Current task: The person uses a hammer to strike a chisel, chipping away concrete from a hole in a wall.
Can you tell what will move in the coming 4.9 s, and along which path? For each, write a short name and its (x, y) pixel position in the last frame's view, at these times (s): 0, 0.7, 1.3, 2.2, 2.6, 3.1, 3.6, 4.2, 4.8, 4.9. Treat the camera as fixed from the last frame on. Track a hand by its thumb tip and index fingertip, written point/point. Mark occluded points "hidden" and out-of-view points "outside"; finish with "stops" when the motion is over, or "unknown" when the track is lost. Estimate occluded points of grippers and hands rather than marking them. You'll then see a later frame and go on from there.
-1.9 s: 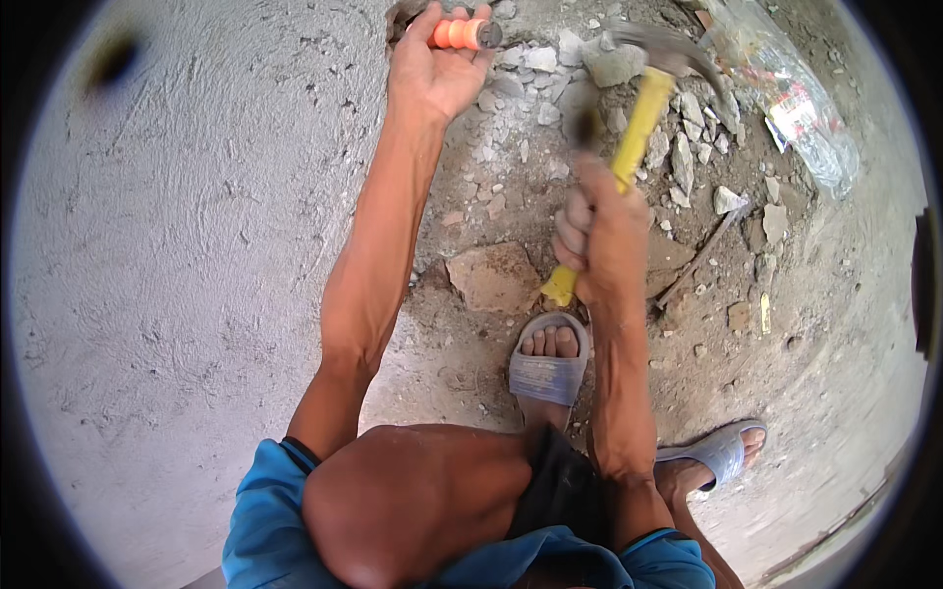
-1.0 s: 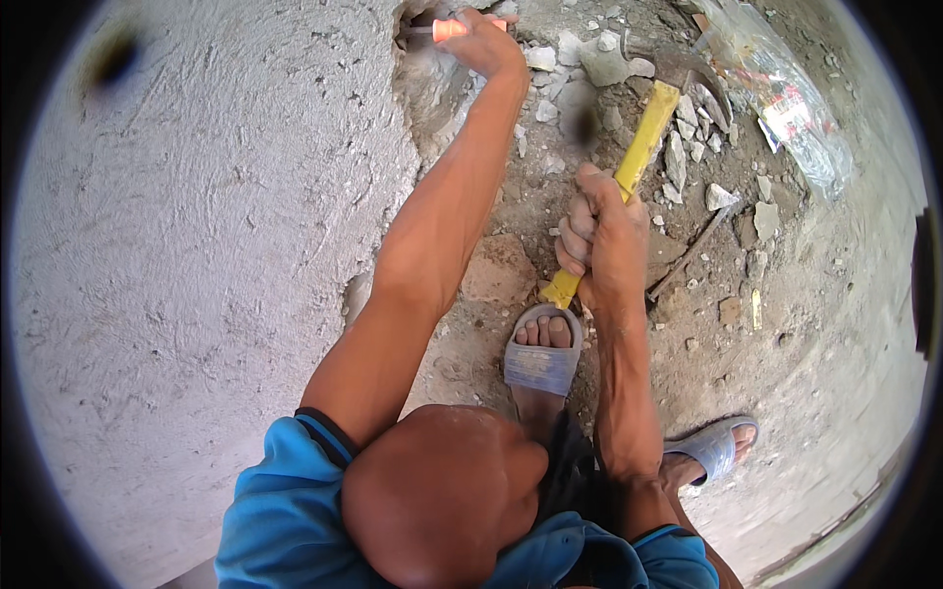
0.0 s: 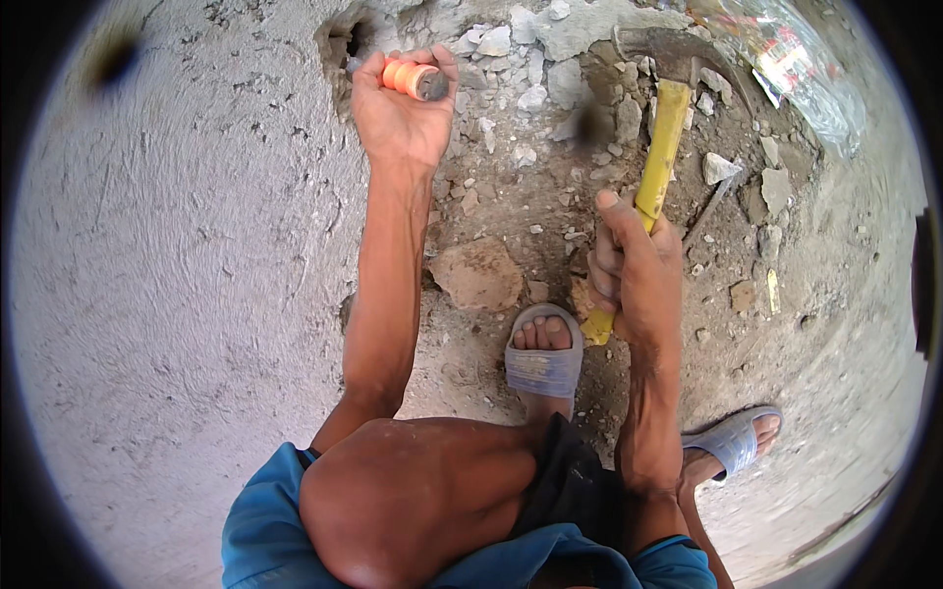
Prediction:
claw hammer with yellow handle: (657, 169) (739, 208) (429, 136) (710, 191) (818, 281) (681, 200) (611, 186) (783, 177) outside outside
chisel with orange handle: (405, 77) (394, 15) (375, 41) (421, 59) (438, 15) (434, 32) (414, 46) (415, 93) (468, 115) (450, 118)
left hand: (374, 55)/(390, 61) outside (363, 18)/(372, 18) (418, 46)/(442, 51) outside (428, 5)/(444, 14) (409, 16)/(424, 27) (420, 68)/(435, 74) (457, 99)/(487, 113) (446, 98)/(466, 116)
right hand: (607, 193)/(626, 233) (670, 119)/(617, 182) (409, 181)/(429, 206) (656, 195)/(651, 237) (790, 230)/(750, 278) (633, 188)/(626, 239) (556, 194)/(557, 226) (686, 153)/(709, 205) outside/(744, 13) outside/(717, 16)

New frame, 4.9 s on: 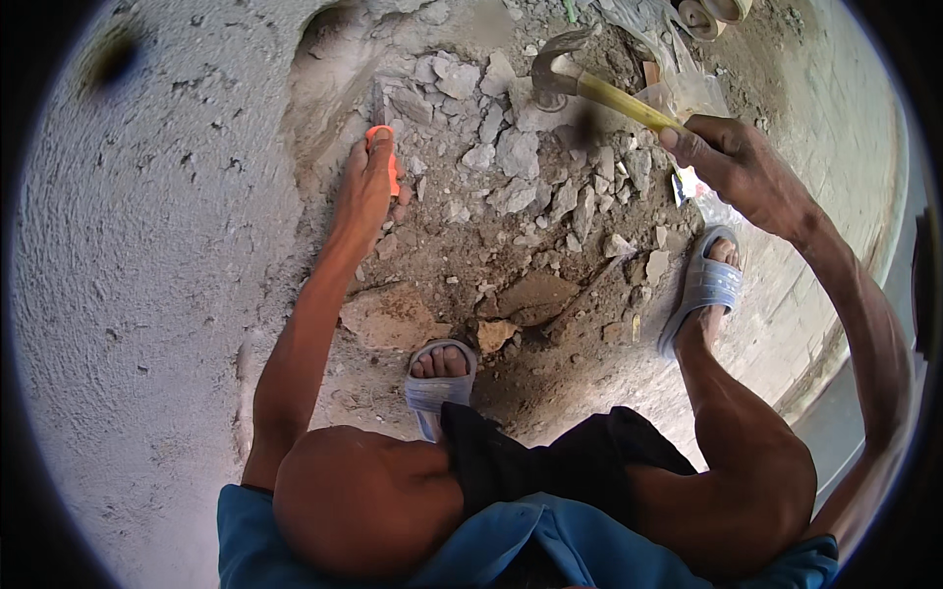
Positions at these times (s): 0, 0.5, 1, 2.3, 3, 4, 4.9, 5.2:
claw hammer with yellow handle: (637, 110) (630, 91) (637, 135) (550, 68) (522, 30) (578, 127) (652, 155) (667, 181)
chisel with orange handle: (382, 147) (482, 180) (444, 157) (354, 114) (374, 29) (371, 66) (404, 107) (409, 98)
left hand: (391, 129)/(393, 144) (517, 160)/(472, 198) (421, 131)/(453, 147) (326, 42)/(352, 39) (353, 18)/(376, 17) (317, 31)/(366, 30) (361, 59)/(399, 95) (363, 58)/(412, 74)
right hand: (665, 138)/(688, 171) (666, 104)/(666, 104) (670, 154)/(691, 147) (618, 64)/(618, 40) (592, 6)/outside (625, 101)/(641, 82) (689, 133)/(677, 120) (709, 153)/(702, 141)

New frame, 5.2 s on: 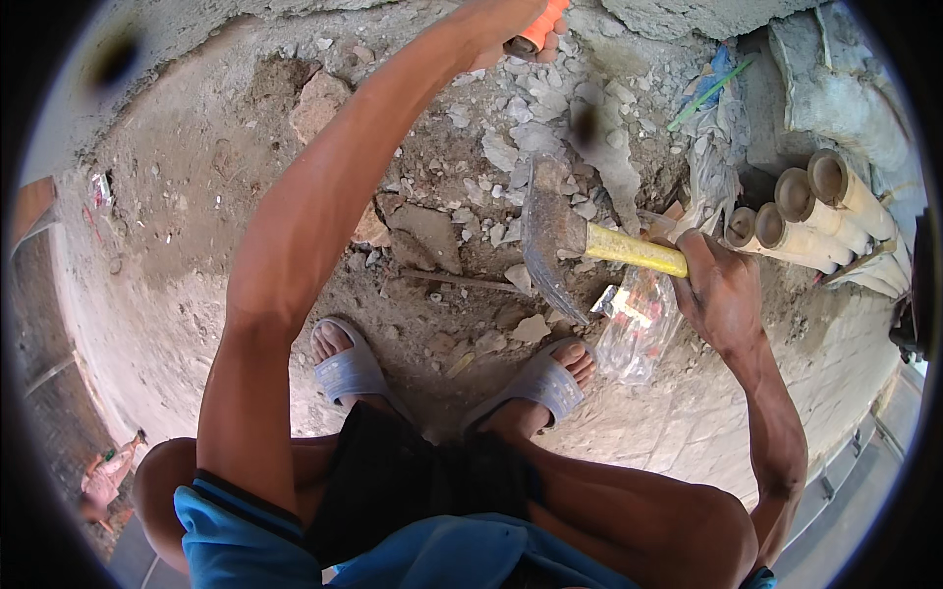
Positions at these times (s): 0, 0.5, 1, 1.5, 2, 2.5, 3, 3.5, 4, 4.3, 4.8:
claw hammer with yellow handle: (626, 250) (527, 355) (546, 310) (659, 120) (679, 123) (594, 306) (603, 325) (585, 305) (588, 334) (588, 113) (600, 317)
chisel with orange handle: (544, 21) outside outside outside outside (533, 62) (522, 14) (516, 68) outside outside outside
left hand: outside/(563, 15) outside outside outside outside (559, 57)/(540, 77) outside (537, 45)/(531, 70) outside outside outside
right hand: (676, 265)/(682, 248) (546, 265)/(602, 274) (597, 212)/(630, 215) (711, 146)/(724, 145) (713, 162)/(731, 161) (653, 312)/(662, 311) (643, 352)/(659, 339) (622, 335)/(639, 320) (623, 310)/(661, 308) (621, 124)/(647, 132) (588, 234)/(641, 220)

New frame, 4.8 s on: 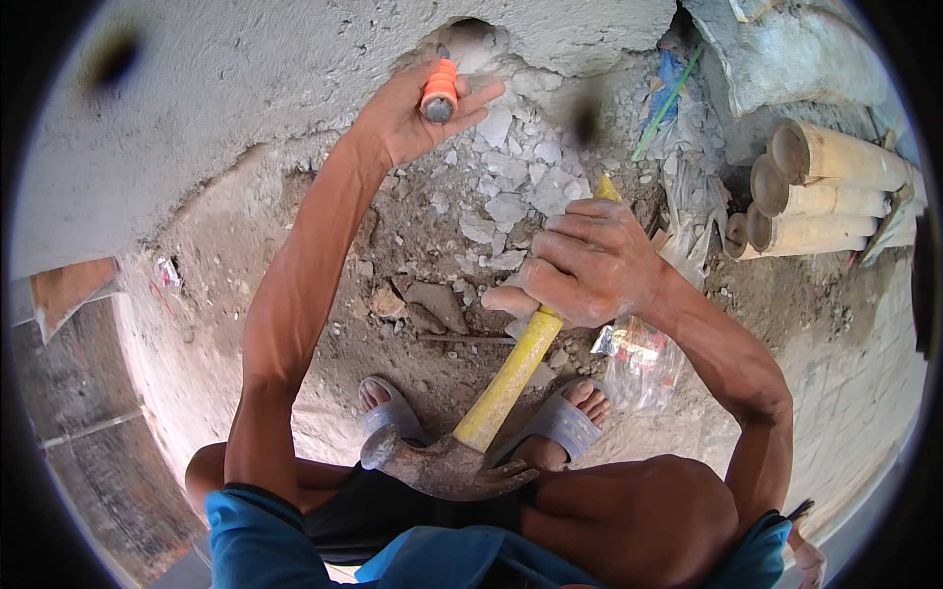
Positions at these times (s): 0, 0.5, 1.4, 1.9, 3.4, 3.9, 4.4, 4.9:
claw hammer with yellow handle: (523, 361) (607, 192) (702, 283) (492, 301) (548, 469) (536, 338) (514, 311) (483, 269)
chisel with orange handle: (441, 87) (448, 154) (543, 241) (478, 103) (502, 82) (500, 85) (502, 86) (506, 80)
left hand: (445, 58)/(458, 69) (469, 127)/(465, 154) (573, 198)/(568, 230) (463, 72)/(491, 97) (493, 55)/(516, 80) stops
right hand: (508, 294)/(551, 273) (576, 222)/(585, 243) (672, 307)/(644, 335) (437, 283)/(449, 275) (572, 505)/(549, 445) (541, 348)/(505, 326) (521, 319)/(489, 307) (487, 271)/(456, 272)

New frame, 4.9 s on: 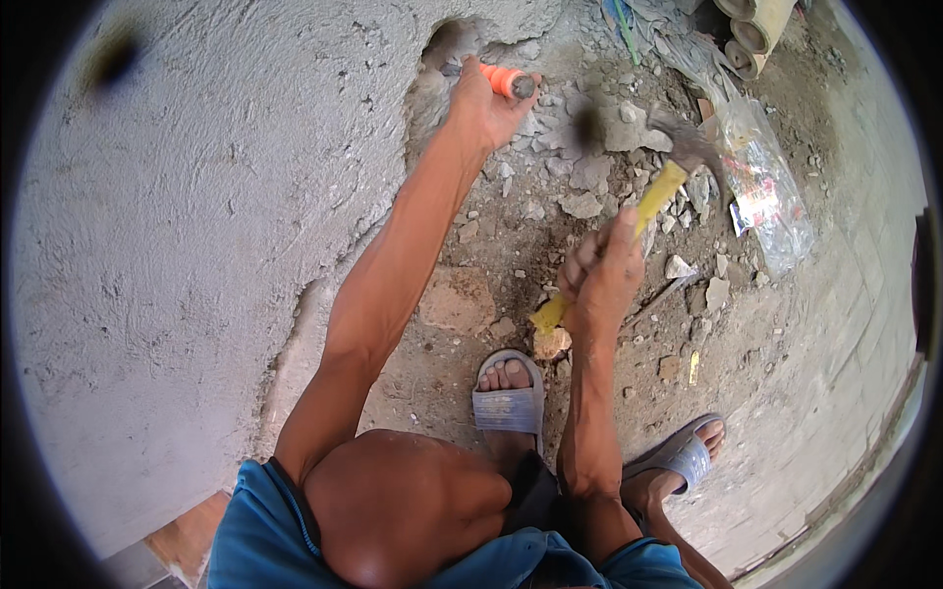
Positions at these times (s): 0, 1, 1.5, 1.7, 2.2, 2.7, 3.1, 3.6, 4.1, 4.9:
claw hammer with yellow handle: (637, 218) (495, 215) (668, 248) (659, 252) (641, 255) (687, 294) (782, 371) (773, 328) (785, 288) (557, 191)
chisel with orange handle: (497, 78) (451, 82) (543, 118) (510, 109) (523, 94) (557, 71) (524, 75) (521, 78) (533, 66) (524, 64)
left hand: (466, 62)/(498, 70) (453, 70)/(482, 86) (558, 120)/(563, 121) (526, 99)/(530, 102) (507, 63)/(533, 85) (540, 43)/(557, 60) (517, 49)/(542, 63) (510, 46)/(532, 62) (516, 42)/(543, 53) (510, 29)/(545, 40)
right hand: (643, 215)/(613, 244) (496, 203)/(498, 236) (665, 241)/(642, 275) (651, 247)/(629, 282) (624, 251)/(608, 289) (645, 249)/(611, 269) (780, 337)/(723, 325) (773, 313)/(713, 320) (797, 281)/(743, 289) (593, 172)/(580, 210)

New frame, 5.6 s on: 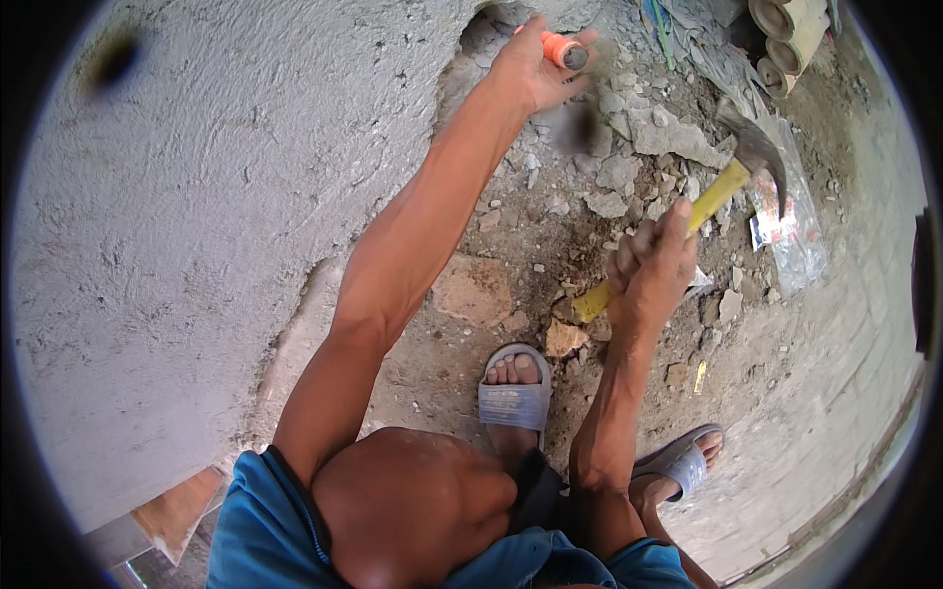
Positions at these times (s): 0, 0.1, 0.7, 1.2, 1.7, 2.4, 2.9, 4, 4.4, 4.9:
claw hammer with yellow handle: (693, 215) (784, 255) (699, 279) (696, 302) (696, 300) (691, 291) (773, 305) (794, 282) (656, 198) (593, 237)
chisel with orange handle: (556, 47) (561, 49) (527, 104) (509, 89) (502, 95) (526, 109) (544, 75) (524, 59) (510, 63) (512, 73)
left hand: (542, 19)/(571, 32) (544, 19)/(569, 35) (532, 73)/(540, 92) (516, 70)/(532, 94) (504, 70)/(514, 90) (519, 85)/(536, 98) (517, 47)/(547, 57) (497, 41)/(541, 42) (487, 40)/(534, 43) (484, 45)/(505, 54)
right hand: (695, 204)/(670, 237) (790, 237)/(751, 256) (703, 261)/(675, 284) (693, 296)/(675, 316) (696, 288)/(677, 309) (693, 283)/(674, 306) (792, 314)/(757, 292) (836, 289)/(781, 278) (653, 211)/(619, 237) (576, 232)/(565, 268)

